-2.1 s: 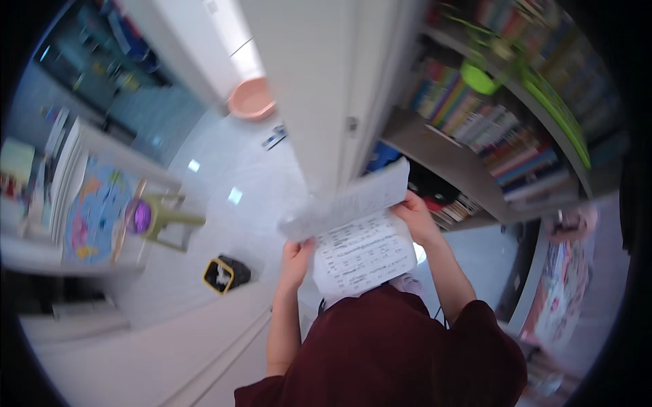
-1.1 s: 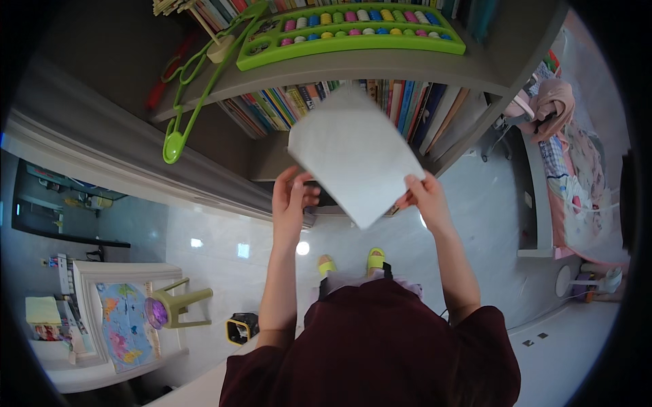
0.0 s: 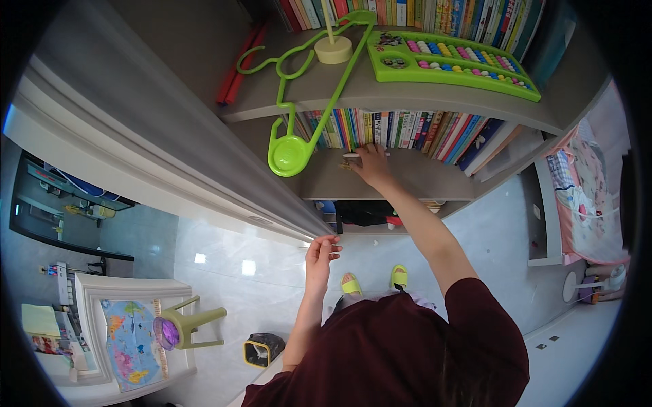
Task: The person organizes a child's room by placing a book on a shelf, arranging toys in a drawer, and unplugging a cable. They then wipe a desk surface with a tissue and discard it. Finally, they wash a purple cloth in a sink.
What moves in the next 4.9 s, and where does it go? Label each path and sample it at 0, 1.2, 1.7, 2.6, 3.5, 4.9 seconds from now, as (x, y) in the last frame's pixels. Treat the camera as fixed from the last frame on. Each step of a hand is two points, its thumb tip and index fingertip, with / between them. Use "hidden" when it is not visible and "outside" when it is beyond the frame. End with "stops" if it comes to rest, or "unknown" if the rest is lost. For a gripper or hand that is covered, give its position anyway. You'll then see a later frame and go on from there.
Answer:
pale pink pen: (359, 155) (315, 280) (230, 325) (167, 364) (133, 389) (60, 350)
small gold hair clip: (346, 165) hidden (219, 323) (152, 359) (116, 378) (52, 331)
left hand: (325, 240)/(333, 237) (313, 290)/(326, 276) (232, 326)/(230, 320) (159, 357)/(163, 359) (128, 386)/(129, 384) (66, 354)/(60, 350)
right hand: (355, 163)/(359, 150) (322, 290)/(321, 287) (234, 315)/(233, 312) (157, 351)/(160, 351) (118, 373)/(120, 374) (51, 330)/(52, 328)

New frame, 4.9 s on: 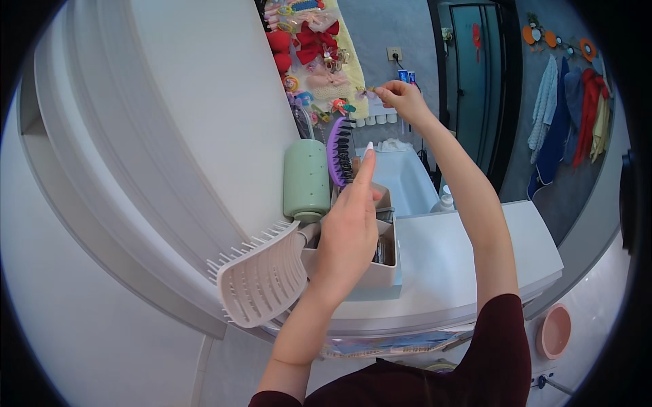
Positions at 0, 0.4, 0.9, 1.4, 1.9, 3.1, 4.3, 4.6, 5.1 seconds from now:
pale pink pen: (369, 151) (367, 150) (367, 152) (371, 169) (410, 176) outside hidden hidden hidden
small gold hair clip: (368, 92) (356, 99) (344, 105) (352, 108) (352, 108) hidden hidden hidden hidden
left hand: (368, 192)/(371, 154) (368, 207)/(364, 157) (369, 200)/(365, 156) (368, 194)/(340, 160) (396, 268)/(396, 259) outside unknown
right hand: (376, 90)/(378, 95) (362, 99)/(363, 103) (351, 100)/(351, 105) (378, 156)/(369, 158) (420, 155)/(421, 153) outside unknown

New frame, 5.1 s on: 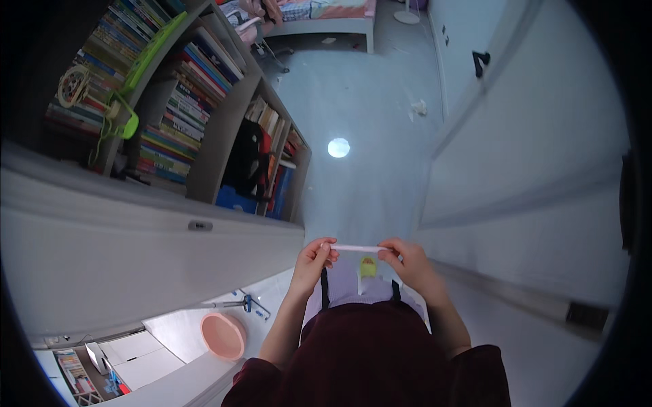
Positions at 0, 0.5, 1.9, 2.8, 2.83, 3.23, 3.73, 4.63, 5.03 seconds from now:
pale pink pen: (359, 248) (337, 104) (239, 18) (163, 60) (160, 62) (127, 92) (105, 128) stops
left hand: (326, 243)/(336, 241) (311, 101)/(320, 101) (229, 18)/(230, 20) (161, 60)/(161, 62) (158, 62)/(158, 64) (129, 89)/(128, 91) (106, 130)/(106, 132) (142, 117)/(140, 125) (137, 109)/(136, 115)
right hand: (382, 251)/(383, 246) (355, 107)/(356, 104) (249, 14)/(248, 14) (170, 53)/(168, 55) (167, 54)/(165, 56) (151, 72)/(149, 74) (148, 90)/(142, 94) (144, 92)/(139, 95) (144, 98)/(139, 98)

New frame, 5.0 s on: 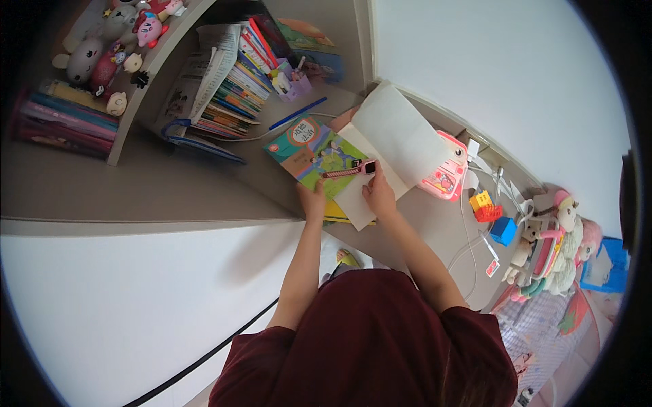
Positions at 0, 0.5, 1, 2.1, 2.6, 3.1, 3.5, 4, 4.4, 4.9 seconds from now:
green illustrated textbook: (314, 156) (345, 198) (335, 221) (319, 227) (363, 214) (366, 197) (355, 195) (349, 197) stops
lined notebook with handwriting: (387, 151) (387, 151) (387, 151) (389, 176) (452, 250) (396, 225) (392, 210) (388, 207) (398, 193) (402, 193)
pink smartwatch: (359, 169) (402, 208) (444, 219) (441, 224) stops
left hand: (321, 180)/(307, 179) (337, 225)/(327, 215) (318, 249)/(314, 238) (290, 264)/(285, 251) (309, 238)/(308, 223) (336, 235)/(335, 220) (344, 232)/(336, 215) (356, 219)/(357, 214) (353, 216)/(359, 206) (355, 216)/(362, 209)
right hand: (364, 188)/(378, 163) (404, 209)/(407, 198) (415, 210)/(421, 195) (434, 178)/(432, 167) (477, 217)/(466, 208) (416, 178)/(417, 144) (416, 232)/(430, 219) (419, 221)/(423, 215) (437, 224)/(442, 225) (444, 229)/(447, 234)

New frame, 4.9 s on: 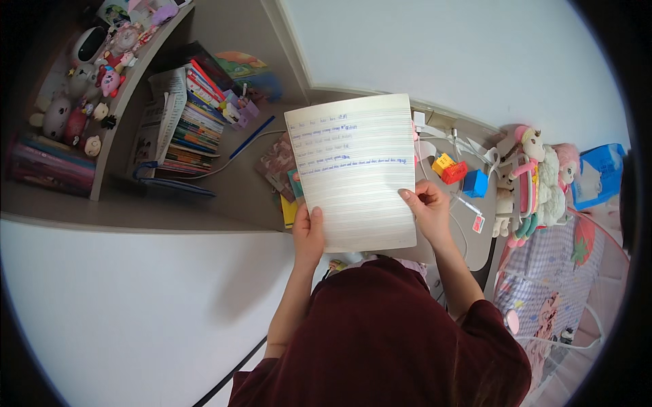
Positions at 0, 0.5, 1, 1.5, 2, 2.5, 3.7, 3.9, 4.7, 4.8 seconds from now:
green illustrated textbook: (295, 185) (322, 203) (296, 179) (351, 108) (384, 114) (300, 155) hidden hidden hidden hidden
lined notebook with handwriting: (354, 173) (382, 190) (337, 201) (378, 164) (415, 162) (342, 182) (355, 229) (352, 214) (369, 203) (354, 208)
brown and teal art textbook: (278, 163) (278, 163) (278, 163) (278, 163) (307, 141) (287, 168) (333, 209) (333, 193) hidden hidden
yellow book: (288, 212) (288, 212) (288, 212) (288, 212) (288, 212) (280, 179) hidden hidden hidden hidden
blue picture book: hidden hidden hidden hidden (312, 192) (312, 192) (312, 192) (312, 192) (323, 202) (318, 188)
left hand: (316, 207)/(322, 200) (326, 228)/(317, 220) (323, 231)/(318, 230) (331, 173)/(326, 165) (292, 166)/(276, 162) (299, 194)/(281, 193) (332, 235)/(327, 223) (330, 228)/(327, 216) (319, 204)/(310, 206) (320, 203)/(317, 207)
right hand: (404, 192)/(410, 197) (408, 197)/(406, 185) (364, 210)/(370, 195) (400, 189)/(400, 179) (442, 179)/(442, 168) (366, 182)/(363, 174) (372, 226)/(368, 213) (372, 219)/(370, 206) (387, 206)/(385, 200) (373, 209)/(371, 202)

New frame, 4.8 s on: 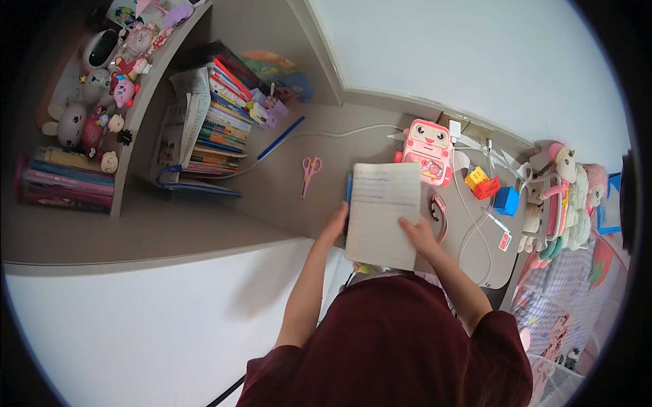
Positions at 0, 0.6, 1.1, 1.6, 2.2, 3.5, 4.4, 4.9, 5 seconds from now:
lined notebook with handwriting: (383, 216) (367, 220) (369, 198) (281, 120) (206, 153) (216, 147) stops
pink scissors: (309, 174) (309, 174) (309, 174) (309, 174) (309, 174) (309, 174) (309, 172) (255, 89) (249, 83)
left hand: (349, 209)/(346, 212) (347, 229)/(344, 214) (347, 219)/(339, 208) (291, 217)/(253, 207) (283, 222)/(252, 216) (288, 212)/(261, 205) (325, 197)/(304, 190) stops
right hand: (403, 221)/(402, 213) (390, 229)/(387, 209) (390, 228)/(389, 212) (304, 143)/(301, 137) (177, 147)/(188, 132) (209, 102)/(213, 107) (318, 171)/(314, 150) (271, 88)/(268, 86) (260, 83)/(258, 81)

